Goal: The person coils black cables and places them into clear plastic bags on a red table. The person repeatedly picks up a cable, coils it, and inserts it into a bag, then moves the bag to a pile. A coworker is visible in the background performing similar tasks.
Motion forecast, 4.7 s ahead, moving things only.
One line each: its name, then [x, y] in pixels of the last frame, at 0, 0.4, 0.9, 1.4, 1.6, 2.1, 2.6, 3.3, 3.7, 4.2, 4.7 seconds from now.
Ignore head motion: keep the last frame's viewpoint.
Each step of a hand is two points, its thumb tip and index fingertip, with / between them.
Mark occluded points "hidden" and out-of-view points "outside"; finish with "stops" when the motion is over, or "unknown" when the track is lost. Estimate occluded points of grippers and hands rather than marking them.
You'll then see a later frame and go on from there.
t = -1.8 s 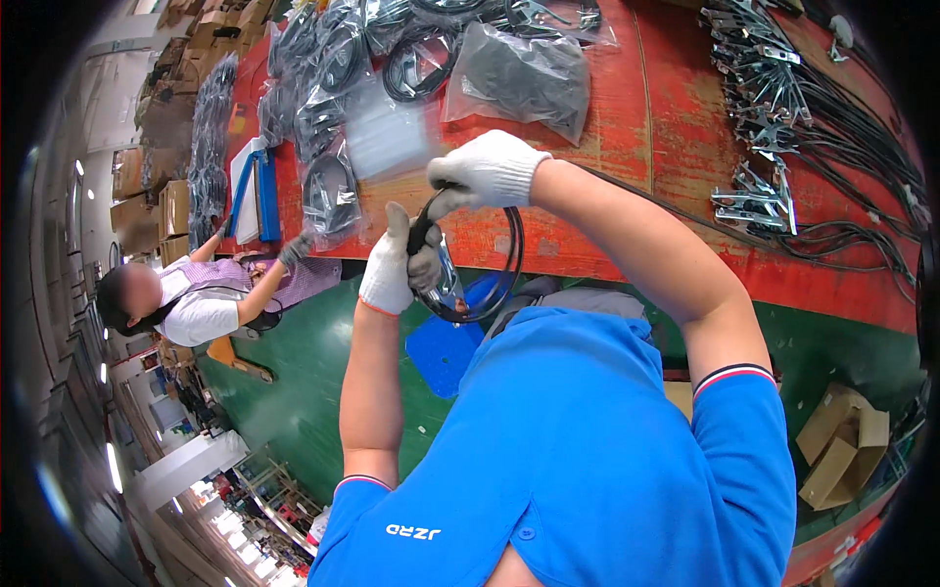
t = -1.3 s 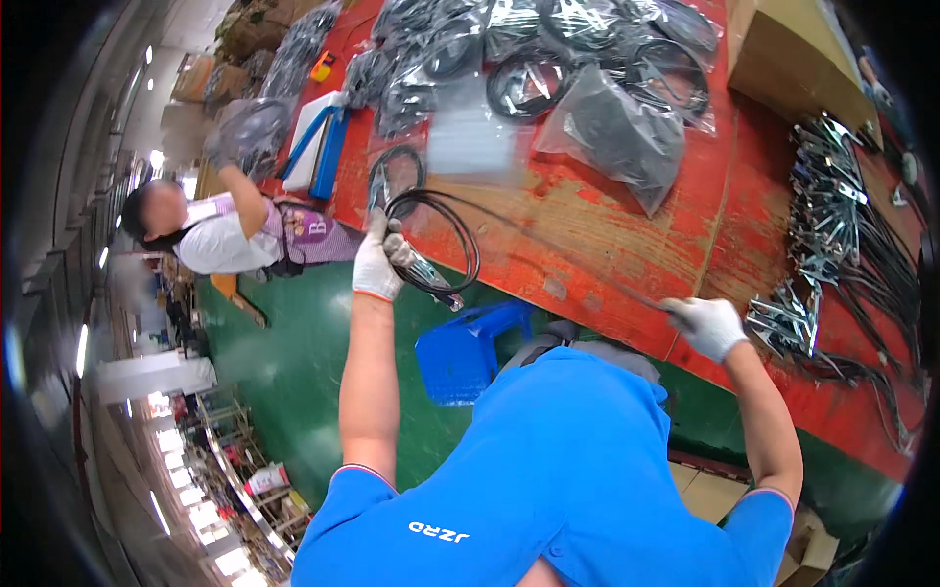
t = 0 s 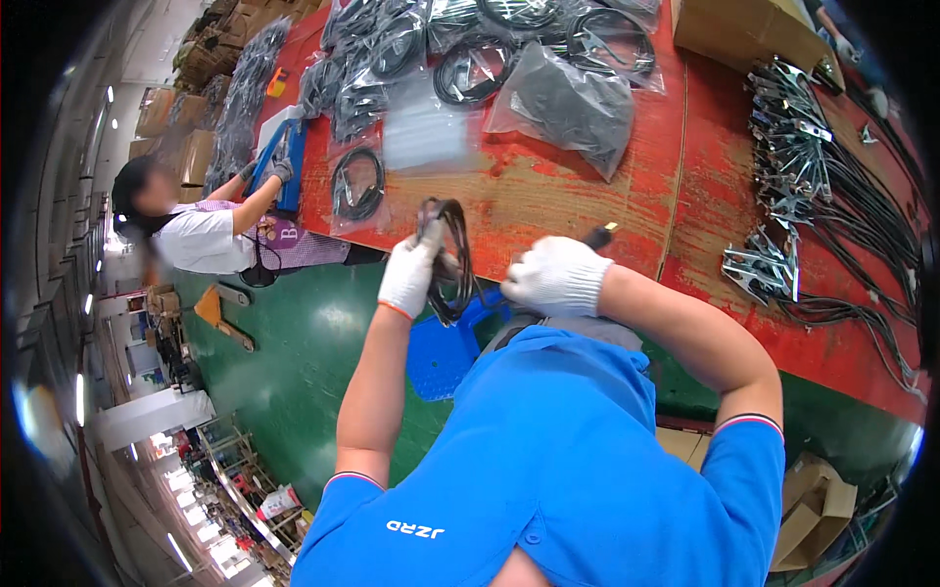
black cable with metal clamp: [448, 261] [506, 295] [489, 228] [510, 227] [509, 227] [505, 224] [506, 247] [499, 252] stops
left hand: [437, 221]/[445, 248] [484, 247]/[504, 287] [533, 272]/[508, 265] [486, 263]/[474, 245] [455, 231]/[439, 234] [502, 222]/[481, 194] [495, 232]/[461, 211] [458, 170]/[458, 171] [475, 165]/[475, 167] [473, 161]/[476, 166] [473, 176]/[470, 165]
right hand: [528, 296]/[531, 289] [515, 248]/[523, 238] [516, 207]/[515, 206] [535, 219]/[563, 197] [526, 207]/[550, 182] [508, 189]/[512, 160] [506, 204]/[510, 187] [503, 175]/[512, 174] [491, 167]/[496, 173] [481, 160]/[487, 130] [502, 156]/[501, 148]

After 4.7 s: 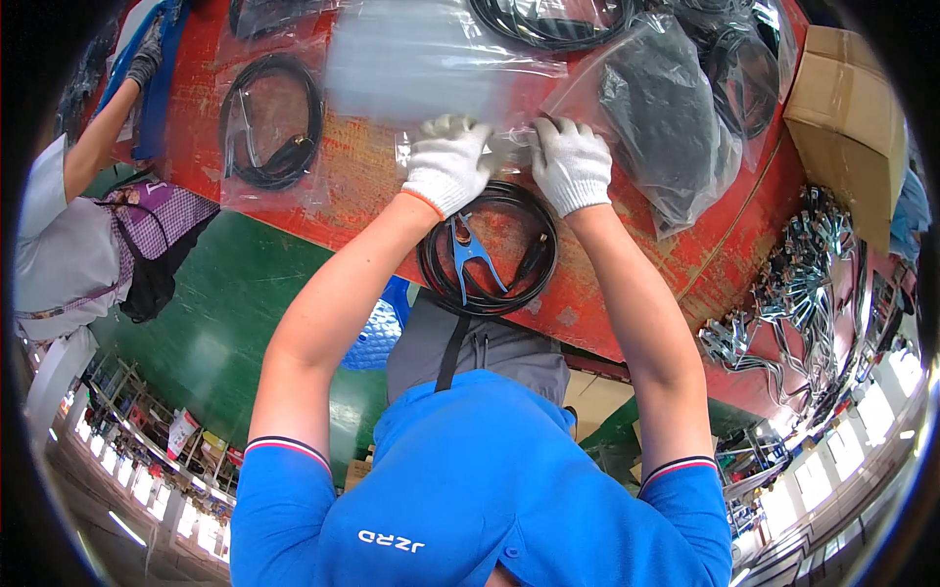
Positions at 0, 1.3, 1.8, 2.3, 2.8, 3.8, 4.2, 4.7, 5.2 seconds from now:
black cable with metal clamp: [488, 248] [488, 248] [488, 248] [488, 248] [488, 248] [484, 244] [481, 255] [484, 259] [458, 329]
clear plastic bag: [485, 110] [486, 146] [491, 141] [490, 160] [476, 168] [479, 192] [467, 216] [472, 230] [455, 321]
left hand: [487, 155]/[483, 131] [423, 175]/[424, 202] [419, 170]/[421, 195] [428, 194]/[422, 193] [411, 215]/[403, 217] [421, 248]/[415, 257] [425, 287]/[418, 287] [440, 313]/[437, 307] [346, 370]/[360, 380]
right hand: [541, 140]/[542, 125] [554, 204]/[539, 225] [558, 200]/[546, 221] [557, 218]/[559, 212] [547, 225]/[552, 226] [547, 226]/[557, 229] [537, 241]/[550, 240] [554, 271]/[557, 279] [570, 312]/[572, 334]

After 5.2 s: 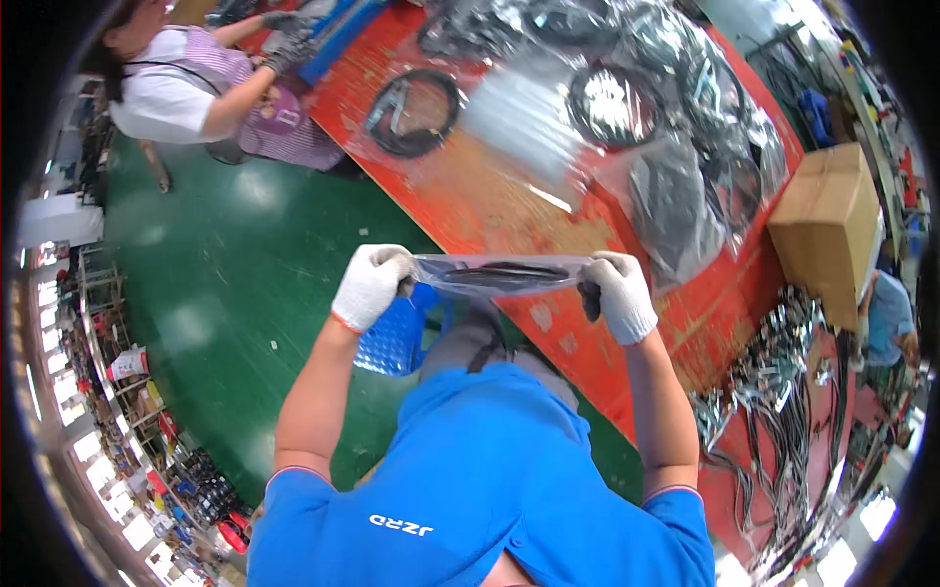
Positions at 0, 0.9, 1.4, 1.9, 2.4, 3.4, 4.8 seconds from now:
black cable with metal clamp: [502, 274] [433, 105] stops
clear plastic bag: [499, 274] [432, 108] stops
black cable with metal clamp: hidden hidden hidden hidden [706, 451] [684, 335] [551, 335]
left hand: [410, 262]/[414, 278] [467, 244]/[469, 243] [603, 248]/[599, 251] [654, 407]/[652, 402] [724, 446]/[707, 449] [639, 319]/[629, 318] [526, 273]/[516, 287]
right hand: [589, 265]/[586, 286] [532, 299]/[536, 307] [656, 439]/[650, 436] [684, 411]/[672, 407] [709, 448]/[696, 449] [716, 389]/[719, 382] [564, 411]/[563, 399]

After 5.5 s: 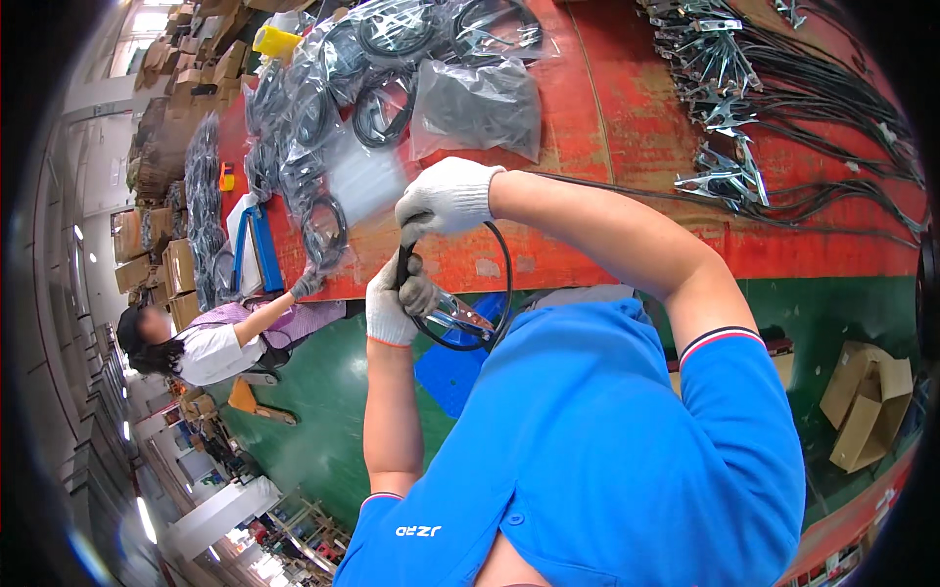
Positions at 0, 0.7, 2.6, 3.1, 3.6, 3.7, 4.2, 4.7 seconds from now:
black cable with metal clamp: [458, 286] [436, 292] [467, 282] [467, 281] [398, 286] [403, 285] [491, 299] [486, 270]
left hand: [394, 251]/[410, 268] [363, 261]/[392, 275] [409, 242]/[439, 260] [396, 254]/[431, 279] [352, 275]/[361, 286] [377, 265]/[382, 278] [450, 266]/[473, 272] [495, 276]/[486, 282]
right hand: [413, 236]/[413, 226] [444, 211]/[437, 206] [431, 253]/[426, 245] [441, 217]/[432, 207] [588, 223]/[580, 220] [562, 248]/[562, 245] [466, 300]/[465, 291] [494, 209]/[474, 239]

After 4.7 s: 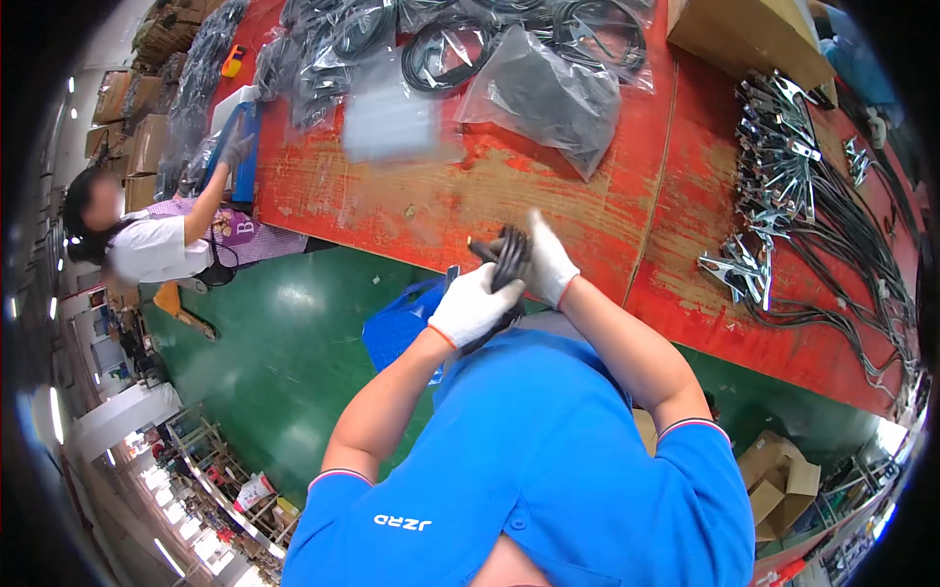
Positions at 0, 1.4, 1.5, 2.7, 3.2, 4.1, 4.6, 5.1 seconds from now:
black cable with metal clamp: [502, 271] [484, 224] [485, 222] [481, 234] [468, 246] stops
left hand: [517, 285]/[500, 284] [460, 214]/[425, 185] [466, 212]/[431, 181] [471, 217]/[444, 186] [424, 169]/[422, 162] [429, 156]/[431, 160] [436, 161]/[433, 156] [419, 177]/[411, 181]
right hand: [531, 211]/[497, 233] [501, 198]/[522, 185] [494, 204]/[518, 187] [479, 189]/[480, 173] [462, 196]/[467, 183] [443, 163]/[444, 149] [460, 155]/[466, 147] [510, 150]/[522, 146]

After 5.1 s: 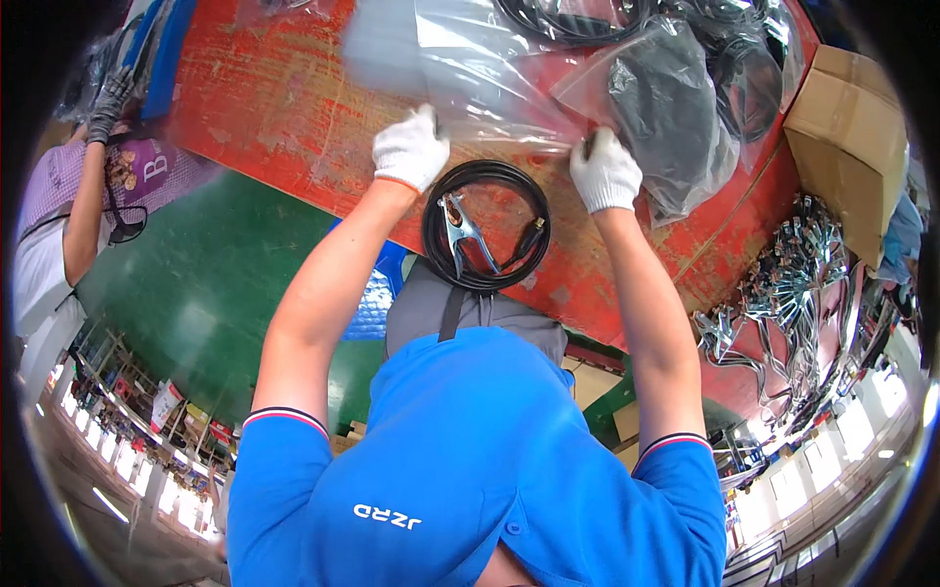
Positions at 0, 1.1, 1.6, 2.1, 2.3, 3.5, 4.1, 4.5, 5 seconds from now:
black cable with metal clamp: [486, 225] [486, 225] [486, 225] [486, 225] [486, 225] [478, 213] [479, 251] [356, 139] [286, 75]
clear plastic bag: [496, 88] [487, 132] [501, 123] [493, 146] [492, 154] [481, 166] [479, 240] [353, 136] [286, 79]
left hand: [444, 126]/[427, 123] [448, 164]/[440, 172] [431, 146]/[431, 173] [426, 184]/[419, 180] [427, 194]/[420, 193] [422, 249]/[416, 251] [391, 294]/[391, 313] [216, 204]/[232, 218] [363, 212]/[364, 213]
right hand: [581, 141]/[597, 143] [544, 182]/[533, 196] [558, 177]/[543, 200] [554, 200]/[552, 194] [557, 206]/[556, 201] [548, 233]/[542, 247] [567, 273]/[564, 290] [398, 97]/[405, 129] [489, 261]/[500, 263]

